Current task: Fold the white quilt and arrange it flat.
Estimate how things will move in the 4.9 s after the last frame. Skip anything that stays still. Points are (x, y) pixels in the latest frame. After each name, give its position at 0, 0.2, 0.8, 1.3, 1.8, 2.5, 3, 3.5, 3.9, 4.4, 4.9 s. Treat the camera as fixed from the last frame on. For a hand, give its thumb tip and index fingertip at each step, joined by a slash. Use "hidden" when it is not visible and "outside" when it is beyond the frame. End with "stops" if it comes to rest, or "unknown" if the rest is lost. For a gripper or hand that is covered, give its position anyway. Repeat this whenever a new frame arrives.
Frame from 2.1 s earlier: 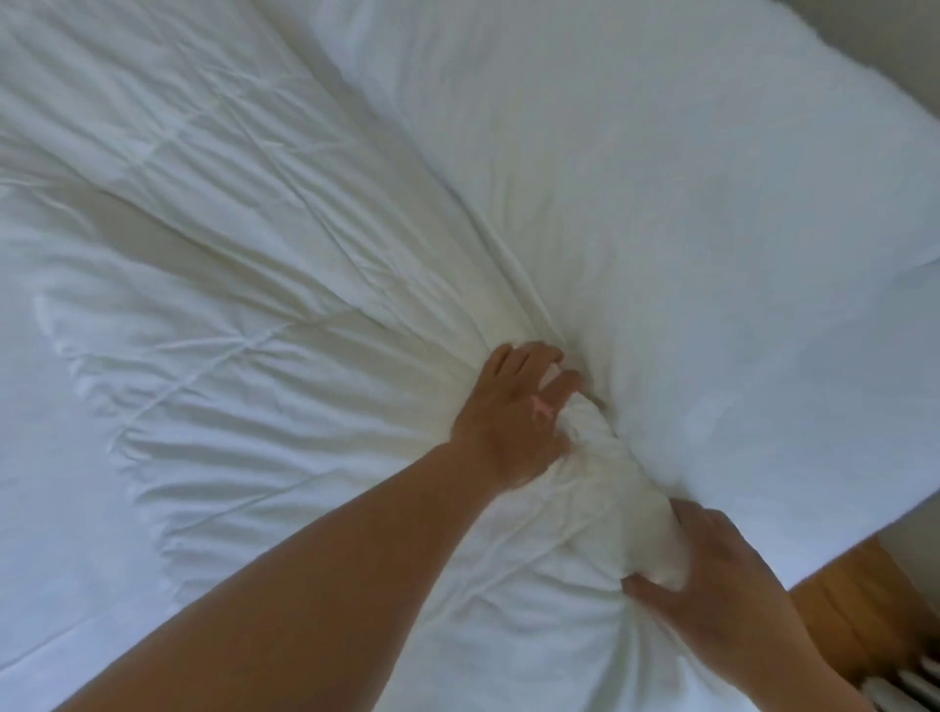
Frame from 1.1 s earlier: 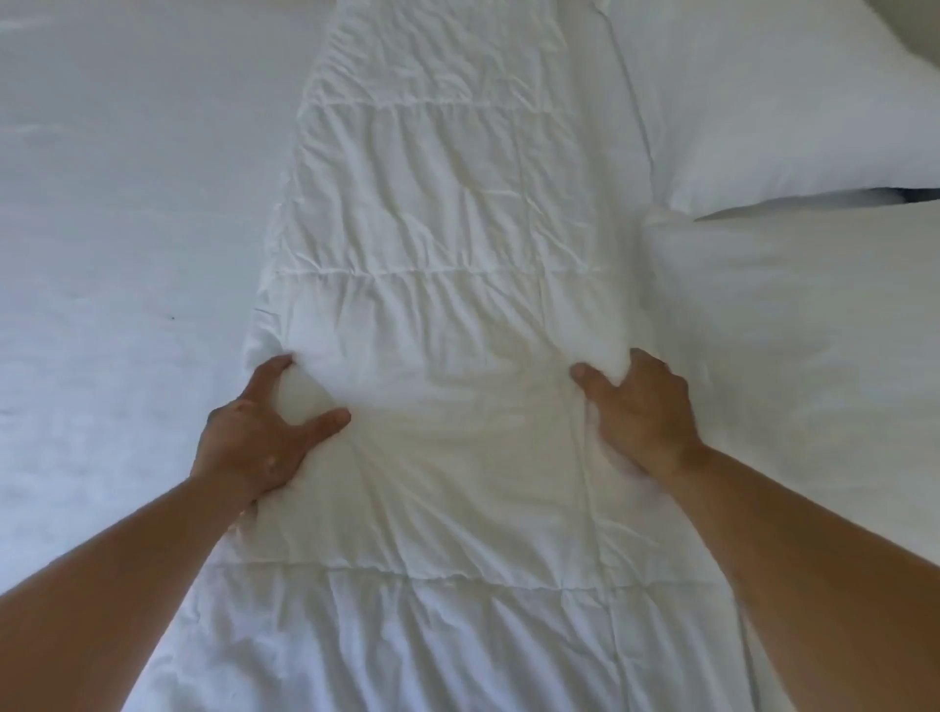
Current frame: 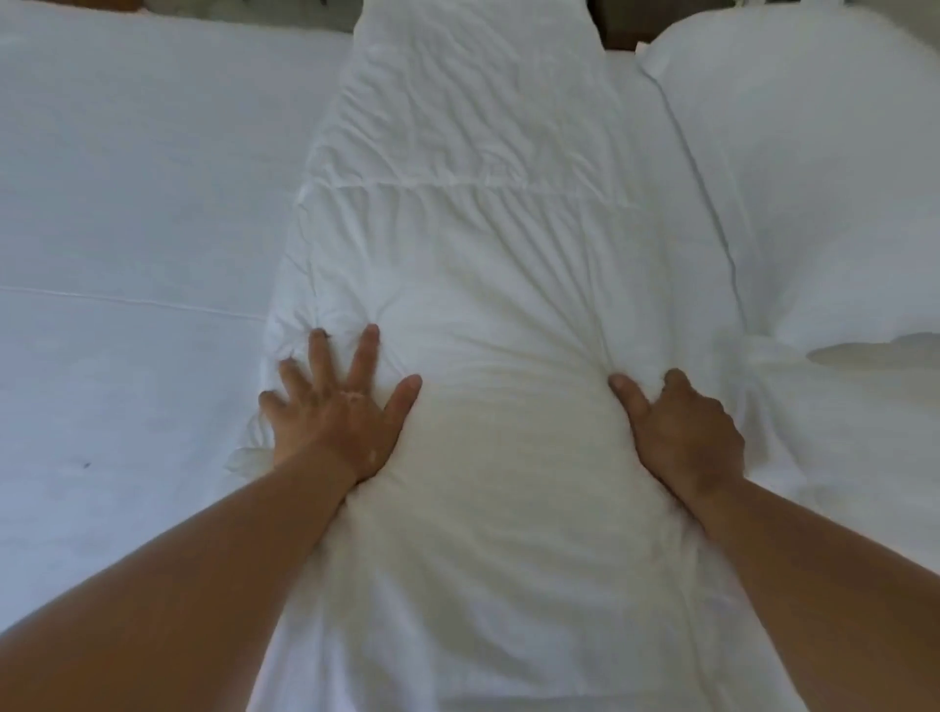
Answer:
white quilt: (485, 426) (477, 396) (463, 396) (494, 444) (505, 612) outside outside hidden hidden hidden hidden
left hand: (418, 380)/(372, 328) (367, 334)/(318, 290) (427, 317)/(398, 263) (436, 657)/(436, 526) outside unknown
right hand: (624, 372)/(669, 385) (671, 375)/(723, 363) (504, 324)/(527, 272) (552, 662)/(539, 532) outside outside unknown

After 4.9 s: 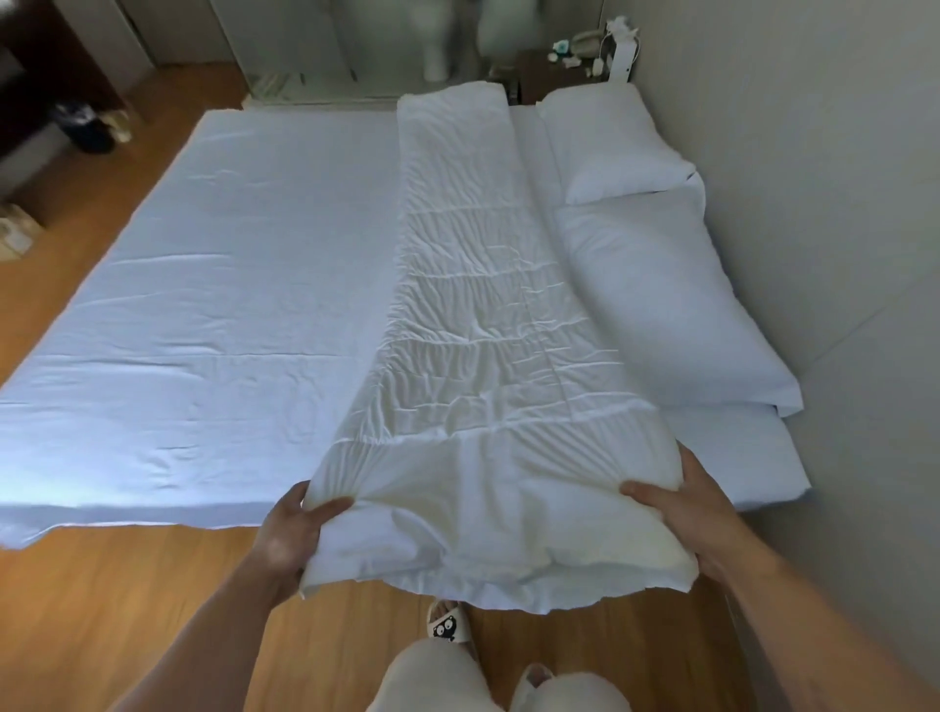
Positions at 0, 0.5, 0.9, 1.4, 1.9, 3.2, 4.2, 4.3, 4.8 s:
white quilt: (485, 308) (506, 416) (526, 400) (468, 227) (462, 212) (468, 272) (467, 259) (467, 267) (472, 258)
left hand: (354, 502)/(341, 491) outside/(318, 699) (313, 534)/(316, 494) (321, 239)/(320, 239) (372, 205)/(374, 208) (446, 255)/(435, 265) (437, 270)/(428, 252) (438, 273)/(428, 256) (468, 286)/(466, 270)
right hand: (619, 477)/(649, 431) outside/(737, 605) (731, 532)/(735, 469) (611, 202)/(618, 194) (550, 182)/(551, 188) (496, 246)/(510, 259) (510, 255)/(520, 242) (511, 259)/(520, 246) (479, 281)/(483, 262)

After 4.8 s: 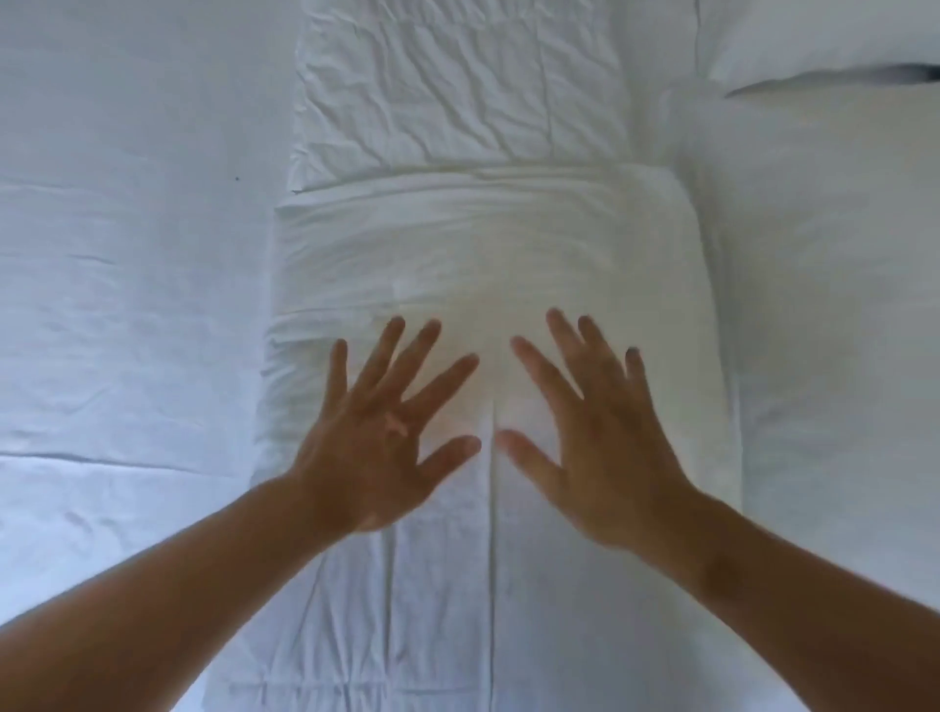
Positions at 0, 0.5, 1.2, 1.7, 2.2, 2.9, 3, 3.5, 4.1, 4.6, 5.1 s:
white quilt: (492, 330) (499, 424) (506, 492) (506, 489) (505, 462) (491, 345) (484, 336) (476, 324) (467, 454) (463, 487) outside
left hand: (473, 440)/(470, 356) (426, 470)/(418, 400) (323, 706)/(284, 688) (288, 686)/(273, 656) (288, 672)/(267, 669) (454, 479)/(438, 412) (440, 416)/(428, 351) (416, 297)/(401, 241) (334, 634)/(289, 523) outside/(307, 673) outside
right hand: (507, 430)/(522, 343) (572, 476)/(577, 407) (713, 667)/(679, 652) (751, 642)/(758, 659) (774, 607)/(785, 664) (526, 481)/(544, 408) (540, 403)/(562, 327) (549, 286)/(570, 232) (659, 636)/(700, 543) outside/(642, 647) outside

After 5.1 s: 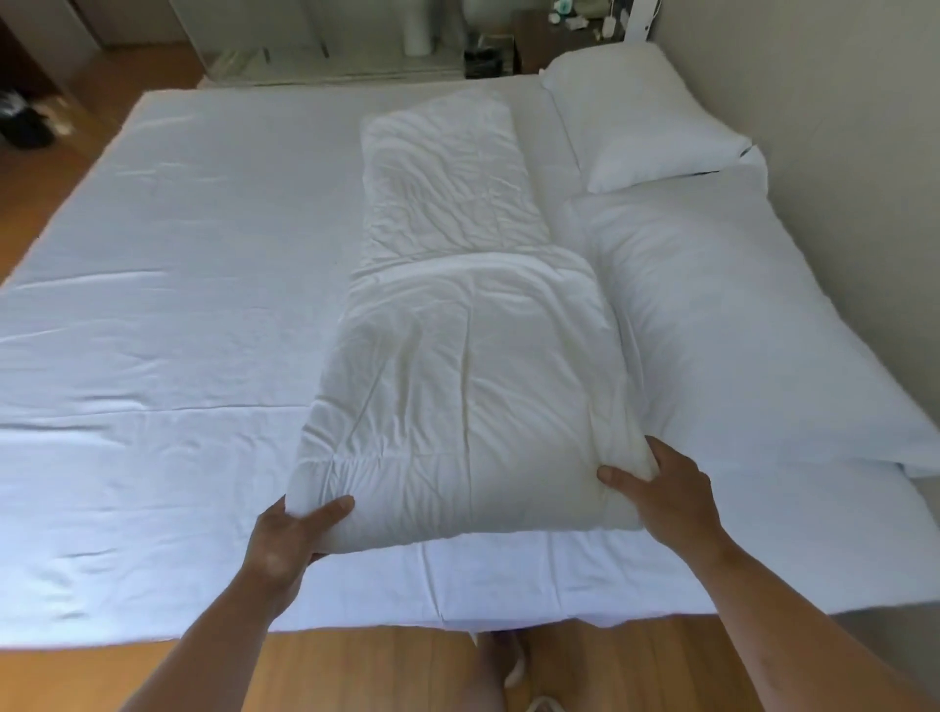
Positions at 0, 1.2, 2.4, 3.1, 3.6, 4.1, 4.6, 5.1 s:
white quilt: (470, 338) outside (422, 200) (423, 233) (433, 261) (437, 254) (440, 247) (438, 265)
left hand: (357, 508)/(343, 488) outside (307, 97)/(285, 115) (393, 202)/(388, 187) (407, 203)/(402, 192) (397, 201)/(387, 194) (398, 204)/(388, 195) (391, 206)/(378, 203)
right hand: (599, 468)/(615, 448) outside (520, 74)/(540, 96) (452, 188)/(461, 172) (462, 199)/(474, 190) (493, 196)/(508, 194) (485, 166)/(497, 177) (515, 192)/(518, 200)

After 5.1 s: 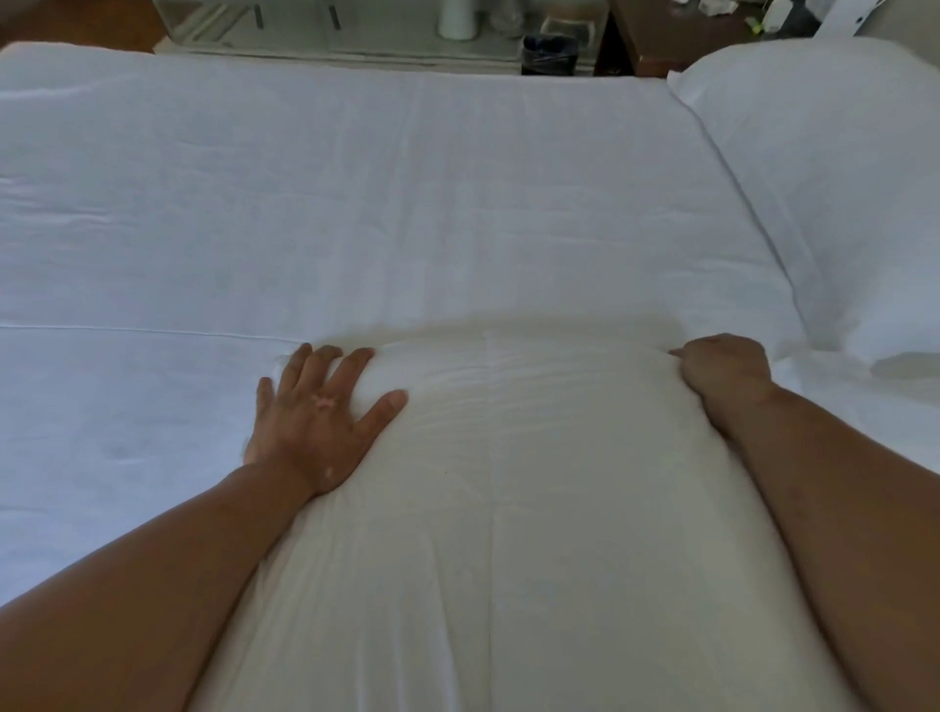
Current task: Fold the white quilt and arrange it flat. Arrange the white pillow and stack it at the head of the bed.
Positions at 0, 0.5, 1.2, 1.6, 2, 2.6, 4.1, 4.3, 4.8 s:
white quilt: (499, 529) (506, 611) (535, 681) outside outside (518, 646) outside stops
left hand: (395, 391)/(366, 349) (398, 390)/(352, 332) (469, 596)/(461, 488) outside outside (429, 464)/(396, 356) unknown
right hand: (686, 346)/(680, 354) (676, 388)/(718, 319) (608, 567)/(615, 473) outside outside (611, 441)/(645, 355) unknown

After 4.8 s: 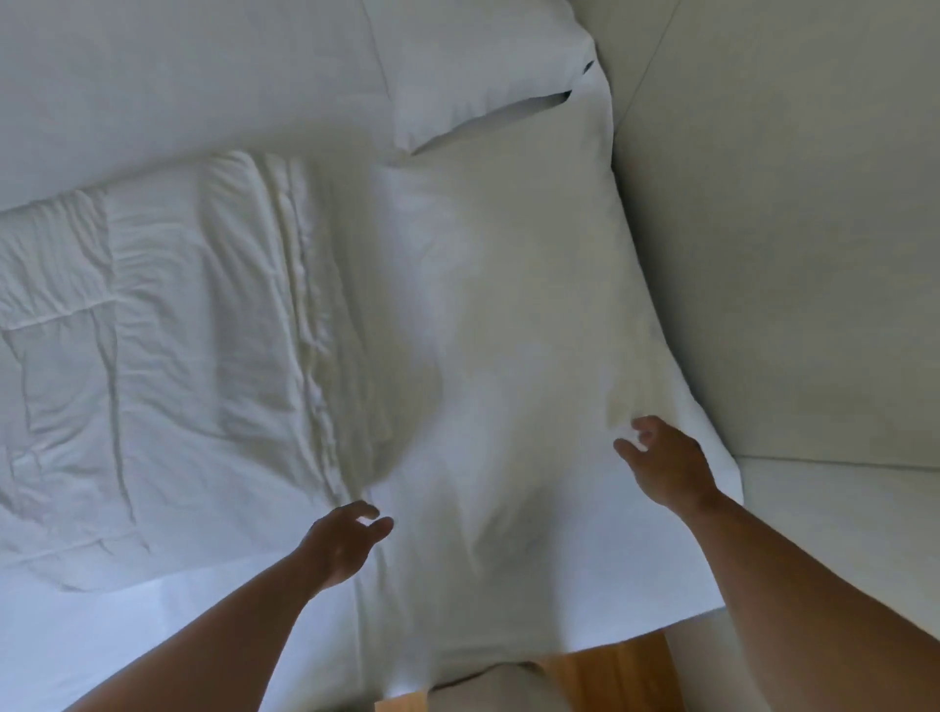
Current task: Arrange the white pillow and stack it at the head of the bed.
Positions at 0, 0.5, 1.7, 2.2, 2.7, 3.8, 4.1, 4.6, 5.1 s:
white quilt: (154, 374) (154, 374) (154, 374) (154, 374) (154, 374) (182, 375) (210, 360) (208, 356) (154, 393)
white pillow: (543, 330) (553, 341) (57, 502) outside outside outside stops
left hand: (395, 523)/(380, 524) (503, 366)/(454, 363) outside outside outside (5, 375)/outside (41, 360)/(17, 333) (36, 380)/(80, 367) outside
right hand: (615, 443)/(633, 426) (609, 353)/(636, 325) outside outside outside (182, 341)/(274, 298) (241, 325)/(314, 280) (228, 333)/(283, 310) (173, 412)/(242, 375)

